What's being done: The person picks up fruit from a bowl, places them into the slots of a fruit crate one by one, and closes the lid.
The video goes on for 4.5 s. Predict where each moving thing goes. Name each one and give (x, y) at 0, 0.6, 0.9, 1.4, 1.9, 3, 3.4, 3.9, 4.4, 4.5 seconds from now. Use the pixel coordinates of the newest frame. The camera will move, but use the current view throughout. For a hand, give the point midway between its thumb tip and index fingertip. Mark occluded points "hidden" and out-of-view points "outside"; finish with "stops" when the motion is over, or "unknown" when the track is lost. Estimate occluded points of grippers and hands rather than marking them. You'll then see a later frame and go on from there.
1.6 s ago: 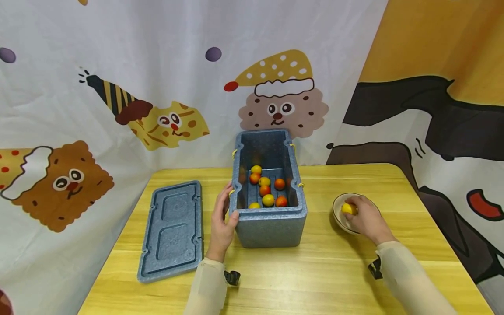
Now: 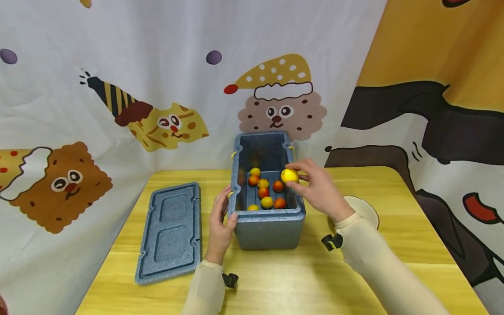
small yellow fruit: (289, 177) (274, 177) (272, 178) (271, 180) (268, 197) stops
left hand: (235, 200) (235, 201) (235, 201) (235, 201) (234, 200) (215, 202) (158, 215) (132, 240) (136, 250) (138, 251)
right hand: (288, 176) (272, 178) (269, 180) (268, 182) (264, 185) (244, 201) (199, 238) stops

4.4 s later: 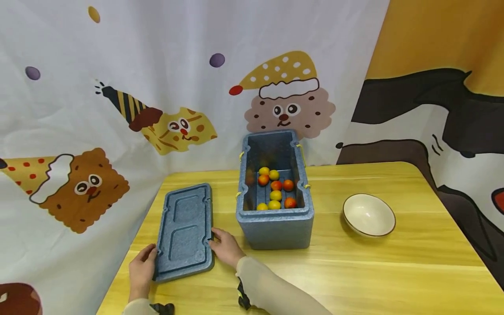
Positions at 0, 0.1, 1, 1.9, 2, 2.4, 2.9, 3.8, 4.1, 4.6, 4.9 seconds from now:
blue-gray foam crate lid: (186, 227) (186, 227) (181, 222) (195, 173) (204, 170) (236, 159) (269, 153) (270, 153) (270, 135) (272, 123) (282, 124)
left hand: (152, 248) (153, 249) (151, 243) (160, 199) (169, 194) (202, 180) (235, 173) (240, 165) (234, 154) (229, 150) (229, 154)
right hand: (210, 235) (210, 235) (209, 233) (231, 183) (241, 179) (277, 167) (313, 164) (316, 158) (324, 147) (328, 140) (337, 143)

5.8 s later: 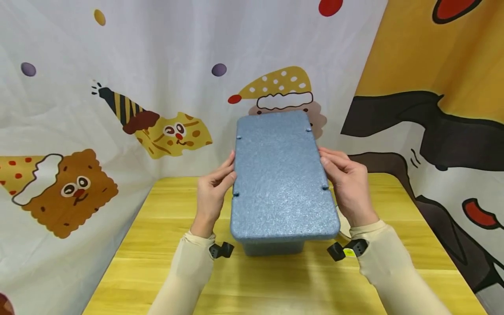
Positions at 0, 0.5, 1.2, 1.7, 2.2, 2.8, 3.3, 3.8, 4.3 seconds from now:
blue-gray foam crate lid: (280, 171) (273, 162) (269, 162) (269, 164) (269, 169) stops
right hand: (321, 154) (310, 155) (301, 156) (299, 159) (297, 163) stops

